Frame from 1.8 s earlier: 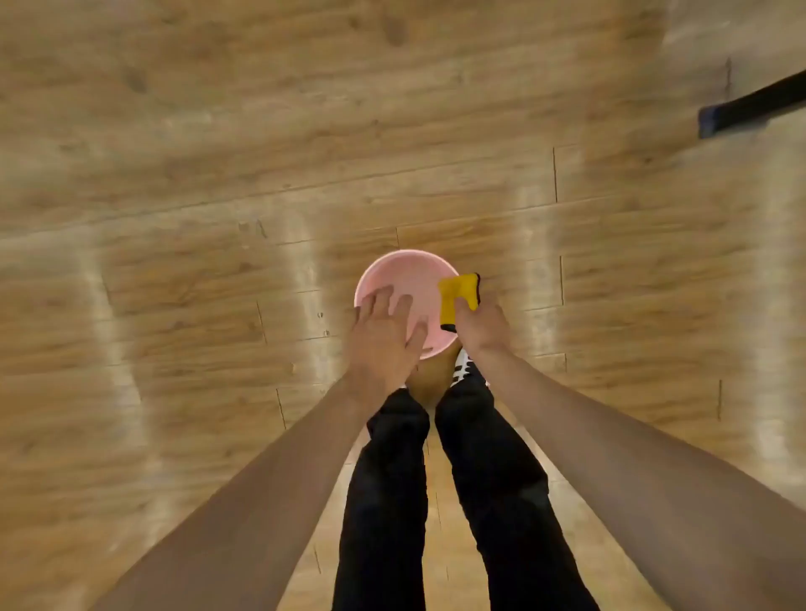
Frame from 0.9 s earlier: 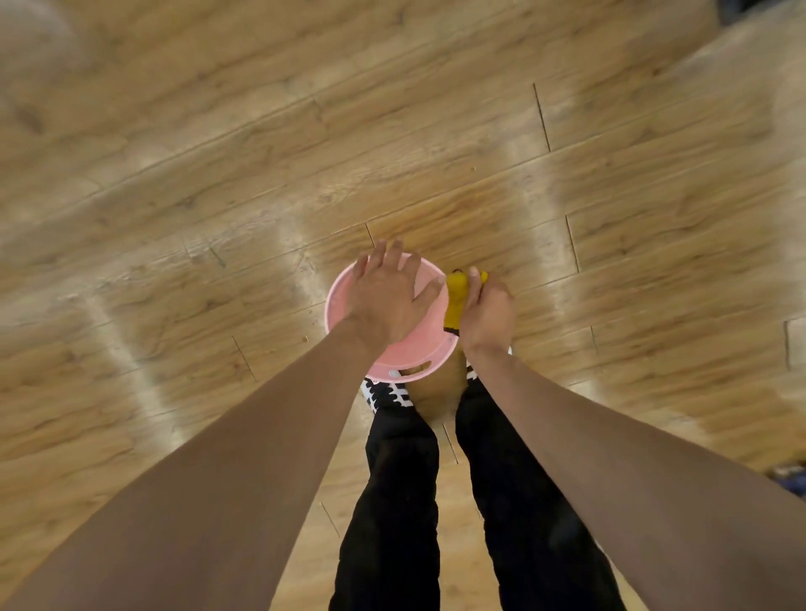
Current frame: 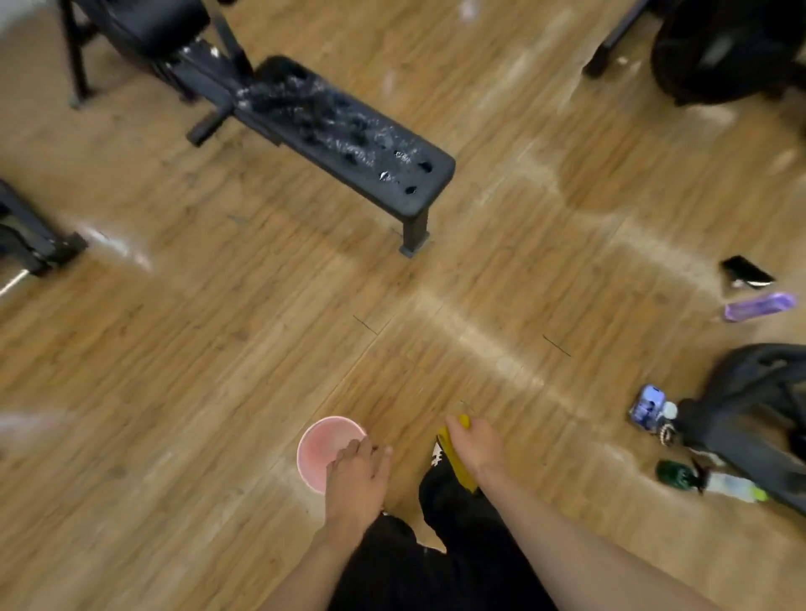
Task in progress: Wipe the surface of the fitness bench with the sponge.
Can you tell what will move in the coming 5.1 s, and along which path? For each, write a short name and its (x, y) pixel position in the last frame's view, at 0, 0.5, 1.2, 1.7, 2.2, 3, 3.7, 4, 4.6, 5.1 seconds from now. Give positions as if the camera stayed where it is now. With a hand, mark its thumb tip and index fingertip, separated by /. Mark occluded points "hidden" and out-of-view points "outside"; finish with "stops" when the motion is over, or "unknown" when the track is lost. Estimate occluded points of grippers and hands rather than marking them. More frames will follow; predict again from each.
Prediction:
yellow and black sponge: (456, 452) (521, 323) (536, 122) (480, 127) (442, 176) (440, 189) (447, 179) (419, 207) (419, 209) (432, 195)
left hand: (384, 448)/(380, 449) (460, 297)/(450, 312) (485, 121)/(483, 137) (453, 137)/(443, 152) (424, 188)/(411, 178) (415, 185)/(408, 175) stops
right hand: (451, 412)/(455, 444) (515, 286)/(521, 316) (524, 93)/(530, 118) (471, 114)/(478, 120) (442, 175)/(433, 172) (442, 188)/(433, 191) (448, 183)/(439, 187) (421, 216)/(413, 222) (421, 216)/(414, 222) (433, 202)/(426, 206)

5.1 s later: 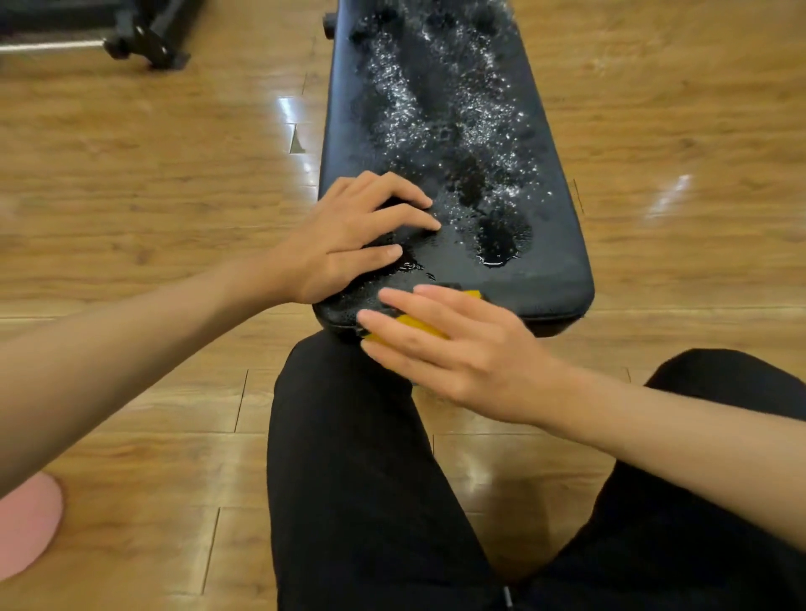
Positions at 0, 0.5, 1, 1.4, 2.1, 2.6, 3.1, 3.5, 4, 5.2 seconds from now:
yellow and black sponge: (422, 321) (569, 320) (533, 329) (375, 327) (526, 290) (588, 243) (598, 257) (534, 94) (545, 199) (565, 173)
left hand: (411, 244)/(437, 225) (407, 255)/(435, 224) (410, 250)/(437, 224) (397, 241)/(432, 223) (423, 255)/(434, 231) (443, 265)/(448, 216) (448, 273)/(452, 213) (460, 261)/(450, 213) (464, 262)/(454, 211) (452, 267)/(457, 207)
right hand: (406, 341)/(376, 332) (568, 323)/(533, 306) (534, 327)/(501, 312) (360, 340)/(330, 324) (540, 295)/(524, 255) (583, 254)/(597, 204) (590, 274)/(612, 214) (537, 105)/(534, 69) (570, 156)/(568, 121) (552, 173)/(556, 125)

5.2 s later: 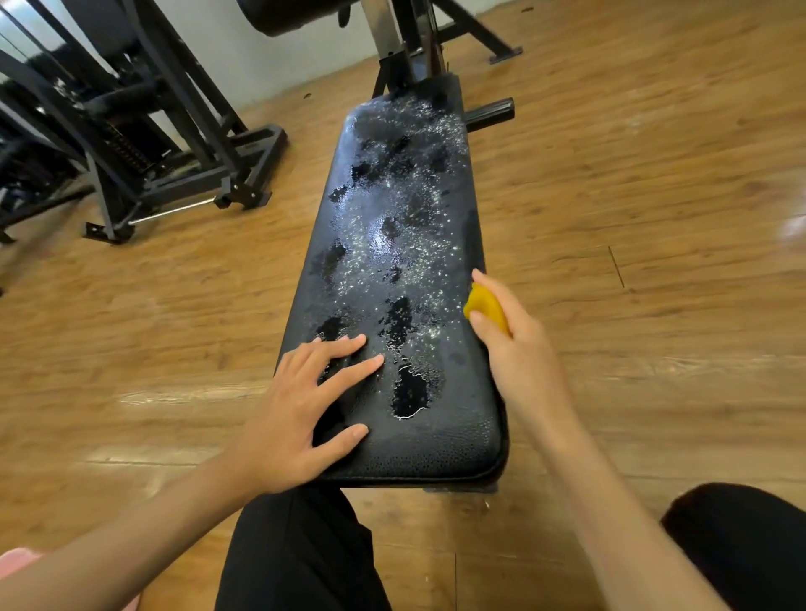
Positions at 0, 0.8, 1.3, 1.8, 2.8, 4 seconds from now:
yellow and black sponge: (484, 310) (483, 315) (462, 233) (462, 412) (446, 361) (450, 285)
right hand: (469, 312)/(465, 268) (469, 315)/(472, 268) (453, 232)/(461, 203) (441, 422)/(428, 360) (432, 359)/(426, 310) (442, 283)/(446, 242)

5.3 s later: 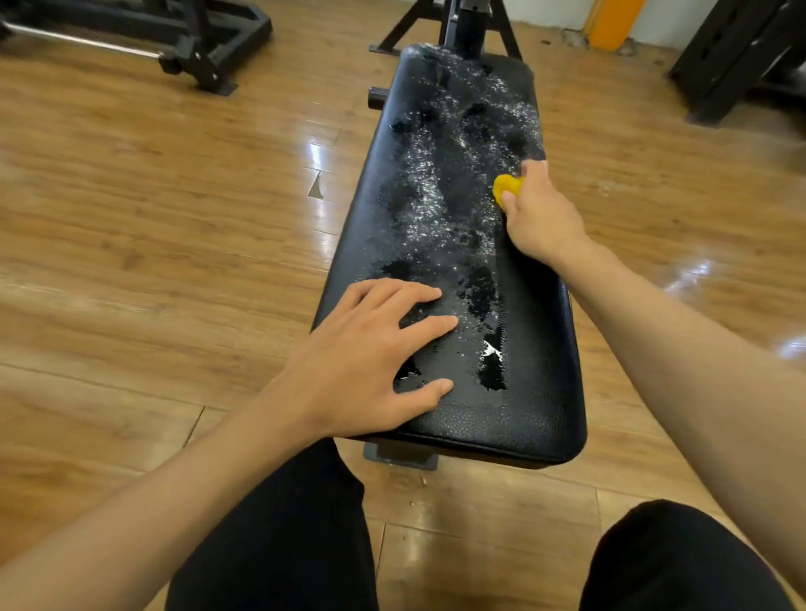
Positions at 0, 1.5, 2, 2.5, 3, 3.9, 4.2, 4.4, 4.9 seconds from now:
yellow and black sponge: (510, 193) (474, 364) (462, 199) (469, 322) (445, 309) (484, 286) (388, 188) (364, 189) (353, 173)
left hand: (445, 380)/(447, 320) (431, 361)/(422, 305) (430, 359)/(422, 306) (430, 362)/(420, 311) (416, 350)/(413, 309) (407, 364)/(409, 309) stops
right hand: (508, 196)/(523, 168) (479, 388)/(473, 326) (472, 203)/(475, 170) (476, 334)/(469, 270) (455, 323)/(435, 282) (494, 292)/(474, 254) (396, 188)/(388, 168) (378, 192)/(367, 175) (367, 178)/(359, 171)

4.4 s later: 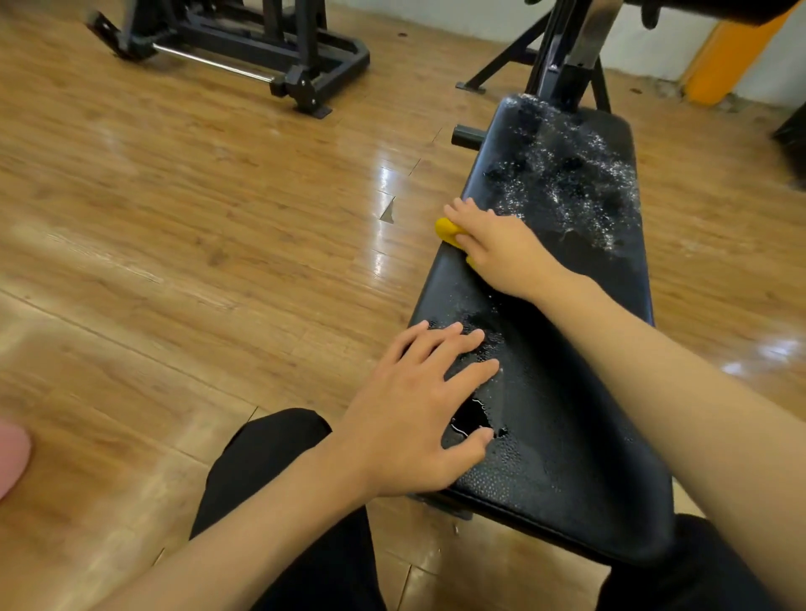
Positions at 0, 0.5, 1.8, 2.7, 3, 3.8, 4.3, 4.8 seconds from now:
yellow and black sponge: (453, 234) (444, 216) (438, 262) (550, 327) (534, 350) (514, 411) (511, 358) (510, 315)
left hand: (489, 428)/(490, 363) (487, 427)/(488, 363) (483, 425)/(486, 366) (593, 348)/(571, 296) (576, 385)/(550, 336) (547, 494)/(540, 397) (537, 369)/(524, 316) (510, 334)/(497, 283)
right hand: (468, 239)/(458, 221) (457, 224)/(450, 214) (450, 262)/(430, 244) (601, 400)/(618, 355) (605, 399)/(615, 358) (600, 403)/(614, 359) (605, 398)/(613, 359) (576, 401)/(612, 357)

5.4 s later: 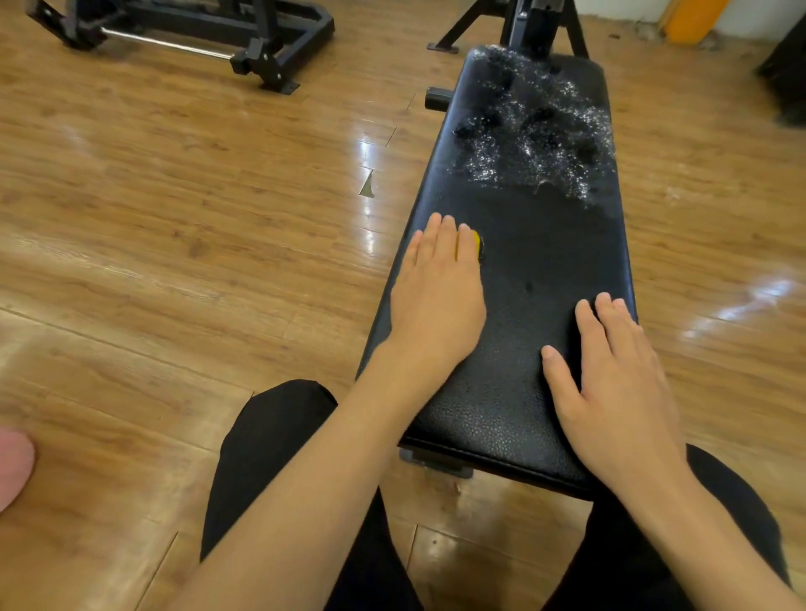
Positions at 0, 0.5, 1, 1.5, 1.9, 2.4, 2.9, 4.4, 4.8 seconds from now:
yellow and black sponge: (469, 248) (464, 250) (424, 266) (393, 322) (515, 260) (532, 243) (481, 211) (412, 200) (385, 273)
left hand: (464, 268)/(452, 218) (469, 264)/(452, 219) (429, 281)/(411, 249) (404, 333)/(397, 277) (506, 280)/(512, 236) (516, 259)/(531, 219) (470, 222)/(473, 189) (409, 212)/(428, 193) (390, 257)/(409, 240)
right hand: (552, 350)/(587, 302) (550, 345)/(586, 304) (551, 349)/(586, 305) (550, 350)/(587, 308) (551, 350)/(584, 305) (558, 351)/(581, 305) (553, 351)/(580, 306) (482, 336)/(502, 290) (483, 335)/(504, 290)

